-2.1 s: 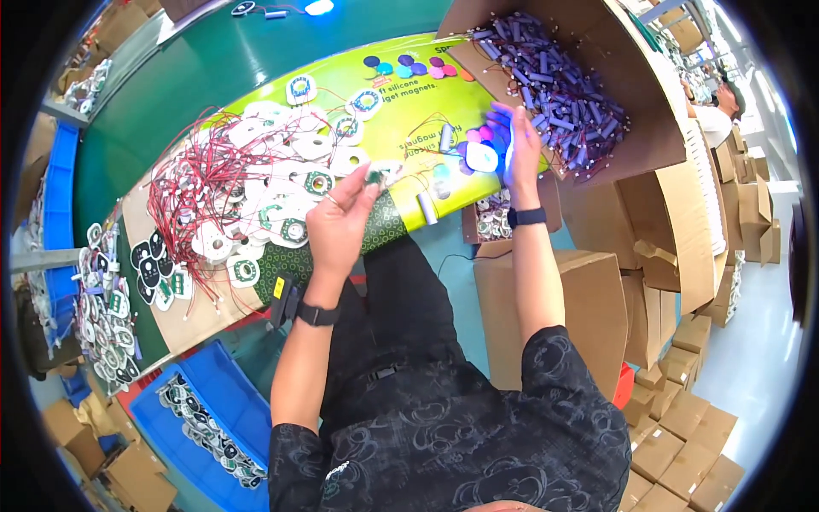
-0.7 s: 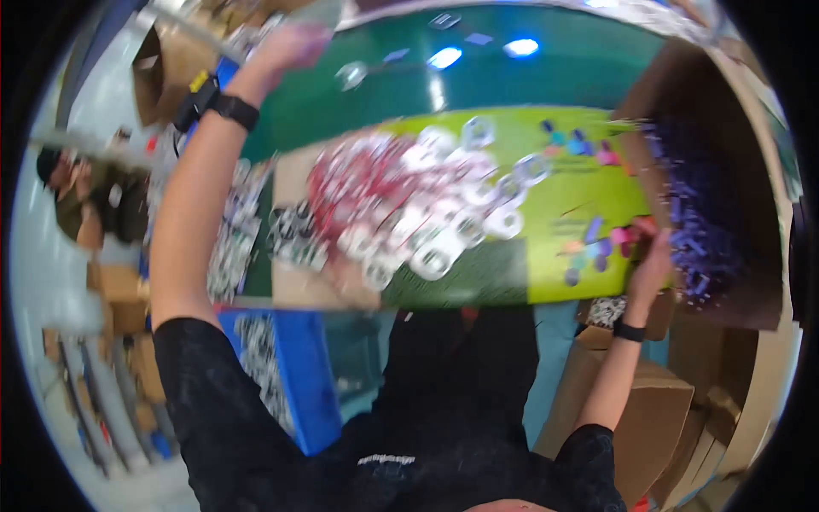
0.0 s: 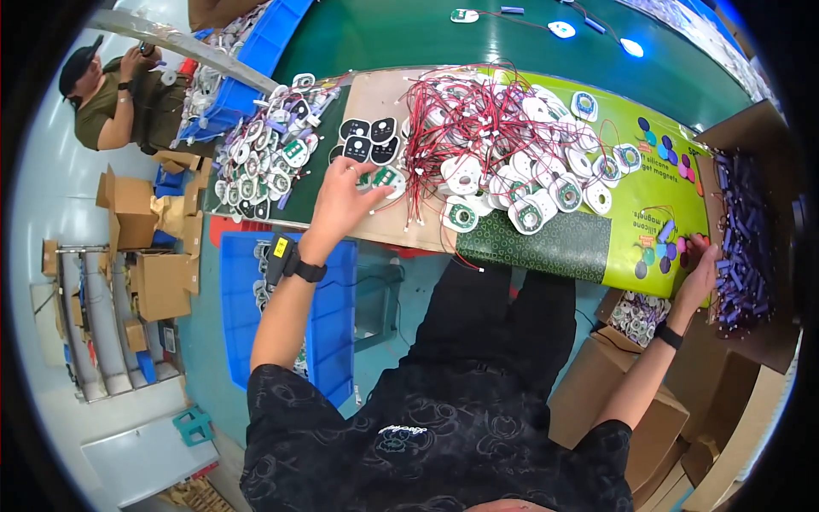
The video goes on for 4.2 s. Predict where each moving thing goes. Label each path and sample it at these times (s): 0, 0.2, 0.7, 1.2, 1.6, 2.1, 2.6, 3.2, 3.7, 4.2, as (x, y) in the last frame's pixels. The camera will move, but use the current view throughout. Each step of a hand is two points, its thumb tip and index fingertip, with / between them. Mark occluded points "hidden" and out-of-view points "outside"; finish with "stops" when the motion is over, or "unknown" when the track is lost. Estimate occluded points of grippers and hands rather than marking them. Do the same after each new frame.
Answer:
white plate with green circuit board: (388, 182) (380, 175) (498, 288) (609, 230) (604, 227) (610, 223) (613, 224) (613, 218) (610, 217) (618, 235)
purple battery with wires: (665, 232) (665, 232) (665, 232) (651, 244) (638, 254) (620, 267) (618, 269) (615, 272) stops
left hand: (388, 191)/(376, 173) (373, 183)/(362, 162) (485, 301)/(487, 257) (607, 236)/(617, 218) (618, 229)/(618, 227) (610, 227)/(618, 216) (606, 221)/(615, 198) (603, 215)/(610, 196) (604, 216)/(611, 197) (610, 234)/(620, 217)
right hand: (714, 250)/(695, 238) (714, 252)/(694, 244) (680, 228)/(688, 221) (650, 218)/(653, 207) (632, 237)/(638, 232) (623, 242)/(628, 235) (619, 243)/(623, 233) (619, 237)/(619, 230) (616, 236)/(617, 228) (643, 238)/(644, 225)

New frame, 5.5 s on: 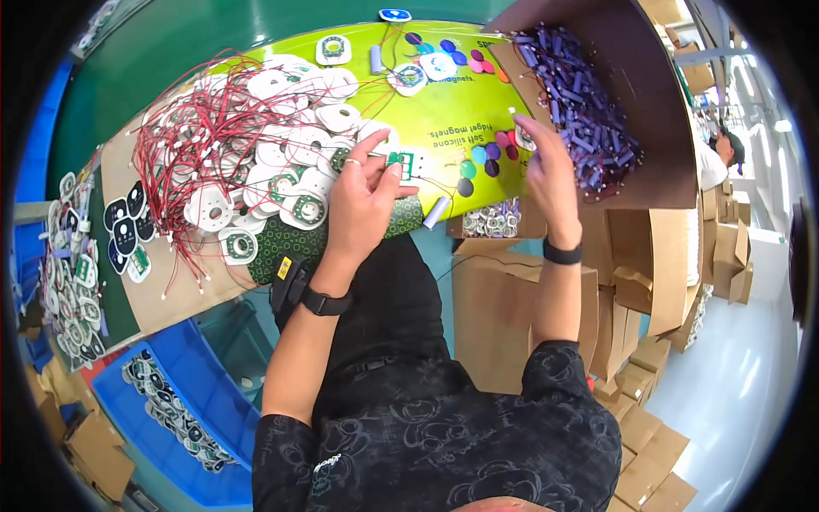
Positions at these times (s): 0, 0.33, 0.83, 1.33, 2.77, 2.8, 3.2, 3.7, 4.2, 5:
white plate with green circuit board: (404, 165) (407, 171) (402, 155) (403, 162) (401, 157) (401, 158) (396, 152) (453, 173) (392, 81) outside
purple battery with wires: (436, 211) (433, 213) (434, 210) (436, 211) (433, 213) (433, 214) (430, 210) (435, 210) (459, 7) outside
white LED ring module with red wires: (525, 136) (525, 133) (504, 150) (501, 155) (500, 154) (500, 155) (501, 154) (508, 157) (445, 53) outside
left hand: (395, 169)/(377, 130) (398, 172)/(410, 155) (403, 166)/(406, 156) (401, 165)/(405, 158) (393, 163)/(393, 140) (393, 163)/(393, 140) (393, 158)/(392, 135) (450, 183)/(447, 156) outside outside
right hand: (538, 155)/(520, 126) (489, 141)/(484, 126) (442, 160)/(440, 153) (420, 167)/(423, 158) (421, 155)/(419, 150) (420, 155)/(418, 150) (418, 153)/(417, 145) (541, 121)/(525, 115) (529, 125)/(513, 122) (489, 109)/(484, 112)

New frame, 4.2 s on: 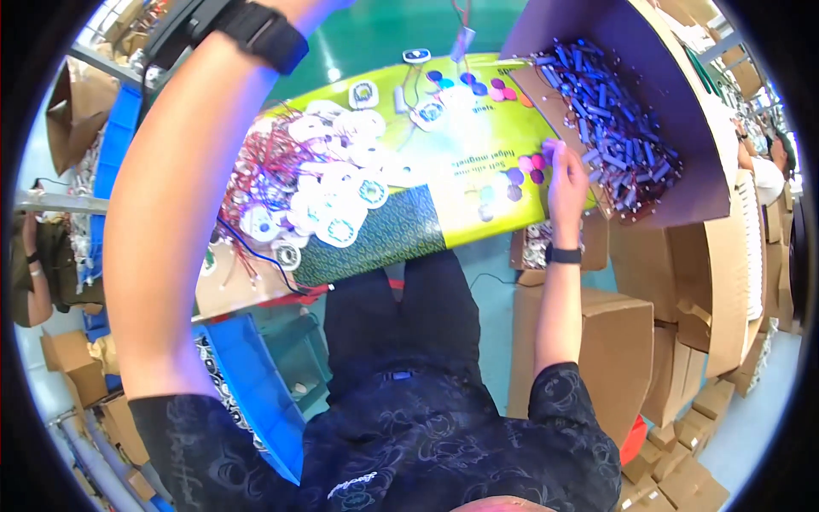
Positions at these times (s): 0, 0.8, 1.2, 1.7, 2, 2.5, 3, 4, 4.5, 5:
white plate with green circuit board: (415, 120) (316, 22) (316, 22) (316, 22) (316, 22) (316, 22) (316, 22) hidden hidden hidden
purple battery with wires: (462, 44) (327, 27) (327, 27) (327, 27) (327, 27) (327, 27) (327, 27) hidden hidden hidden
white LED ring module with red wires: (459, 92) outside outside outside outside outside outside hidden hidden hidden
white plate with green circuit board: (416, 56) (416, 56) (423, 59) (510, 44) (487, 99) (452, 96) (454, 122) (482, 167) (470, 175) (456, 177)
purple battery with wires: (399, 99) (399, 99) (399, 99) hidden hidden hidden hidden hidden hidden (476, 249)
white LED ring module with red wires: (458, 102) (458, 102) (463, 104) (471, 107) (525, 171) (508, 179) (512, 182) hidden hidden (539, 253)
left hand: outside (237, 38)/(241, 23) (366, 357)/(370, 317) (459, 207)/(462, 189) (488, 110)/(491, 109) (446, 93)/(469, 81) (439, 102)/(467, 92) (463, 131)/(499, 135) (439, 133)/(473, 150) (448, 134)/(478, 161)
right hand: (563, 150)/(550, 149) (517, 137)/(516, 141) (424, 69)/(441, 68) (534, 54)/(535, 58) (531, 114)/(535, 113) (494, 183)/(486, 152) (492, 137)/(481, 148) (517, 149)/(514, 166) (506, 157)/(489, 164) (616, 251)/(609, 252)

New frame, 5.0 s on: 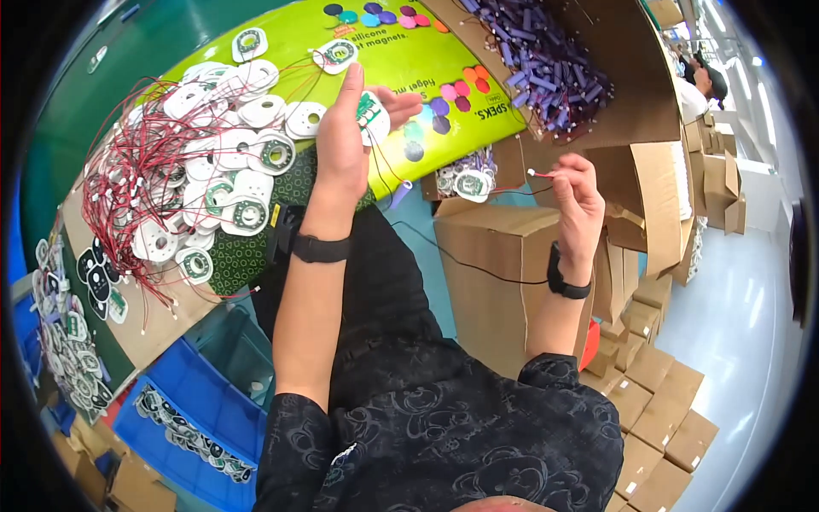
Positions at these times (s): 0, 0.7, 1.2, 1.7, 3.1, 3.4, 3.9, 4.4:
white plate with green circuit board: (371, 118) (367, 125) (372, 132) (372, 125) (395, 147) (381, 129) (379, 140) (388, 117)
purple battery with wires: (399, 195) (395, 198) (393, 198) (392, 199) (379, 203) (382, 204) (372, 210) (383, 205)
white LED ring module with red wires: (337, 55) (337, 55) (343, 56) (450, 63) (390, 59) stops
left hand: (352, 70)/(391, 96) (344, 83)/(387, 102) (355, 94)/(389, 112) (350, 89)/(383, 92) (402, 114)/(418, 138) (358, 88)/(398, 108) (354, 92)/(371, 95) (367, 106)/(376, 94)
right hand: (558, 173)/(550, 174) (486, 196)/(481, 184) (343, 65)/(335, 40) (444, 73)/(448, 48) (476, 20)/(469, 20) (564, 27)/(556, 20) (400, 110)/(399, 107) (400, 129)/(399, 125)

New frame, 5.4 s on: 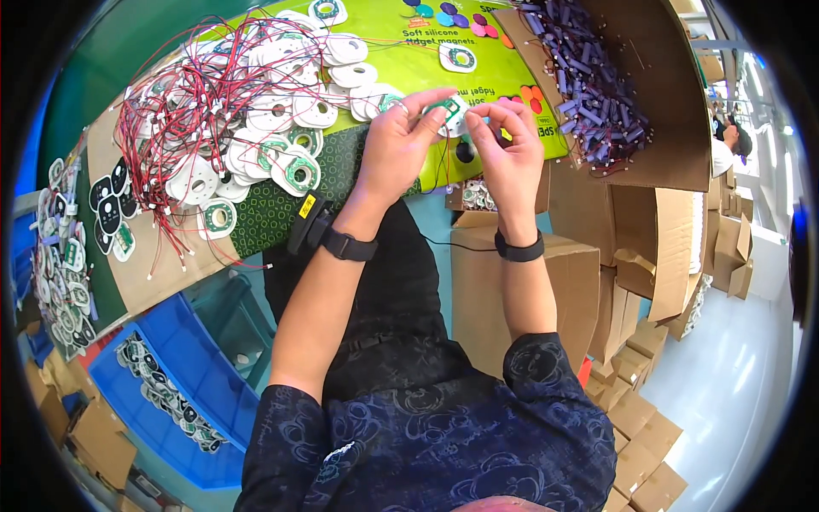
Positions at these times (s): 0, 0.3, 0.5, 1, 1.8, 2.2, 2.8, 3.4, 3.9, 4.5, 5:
white plate with green circuit board: (449, 115) (446, 112) (447, 112) (443, 104) outside outside outside outside outside hidden hidden
purple battery with wires: (430, 191) (439, 190) (440, 191) (438, 191) (496, 51) outside outside hidden hidden hidden hidden
white LED ring module with red wires: hidden hidden hidden (472, 184) (492, 164) outside outside outside outside hidden hidden
white plate with green circuit board: (123, 242) (123, 242) (123, 242) (123, 242) (123, 242) (123, 242) (123, 242) (123, 242) (125, 238) (128, 255) (107, 286)
left hand: (443, 108)/(450, 94) (434, 104)/(436, 87) (435, 105)/(438, 90) (438, 103)/(440, 85) outside outside outside unknown
right hand: (464, 124)/(470, 116) (462, 122)/(467, 111) (461, 120)/(466, 108) (457, 108)/(459, 99) (508, 99)/(504, 96) (504, 109)/(503, 105) (495, 112)/(495, 106) (492, 100)/(489, 94) (423, 106)/(418, 97) (427, 107)/(424, 101) (405, 50)/(404, 26)

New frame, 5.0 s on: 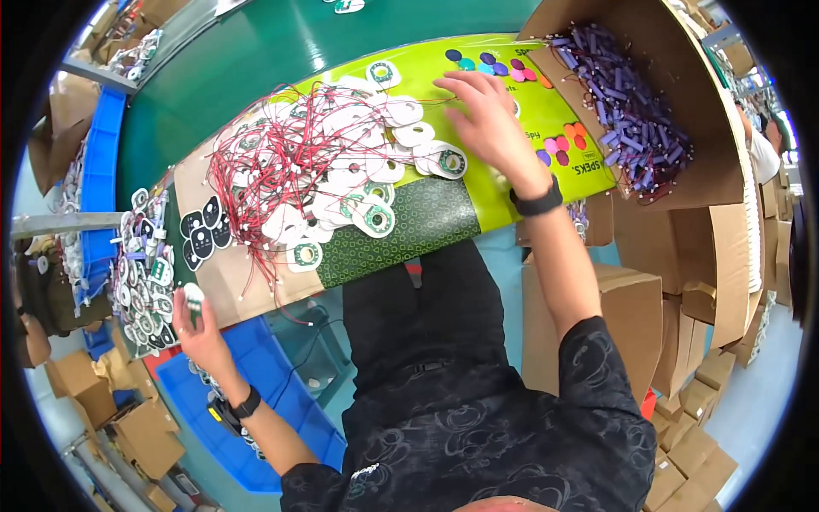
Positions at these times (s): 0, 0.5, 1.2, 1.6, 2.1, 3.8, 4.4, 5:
white plate with green circuit board: (193, 302) (371, 307) hidden hidden hidden hidden hidden hidden
left hand: (204, 303)/(180, 291) (382, 332)/(367, 289) (335, 105)/(330, 92) (333, 103)/(334, 95) (337, 101)/(332, 96) (334, 106)/(328, 99) (334, 107)/(332, 101) (331, 111)/(331, 106)
right hand: (451, 106)/(446, 84) (394, 98)/(396, 93) (388, 90)/(393, 85) (376, 91)/(381, 88) (366, 104)/(366, 98) (371, 109)/(368, 107) (368, 120)/(364, 117) (382, 112)/(378, 104)

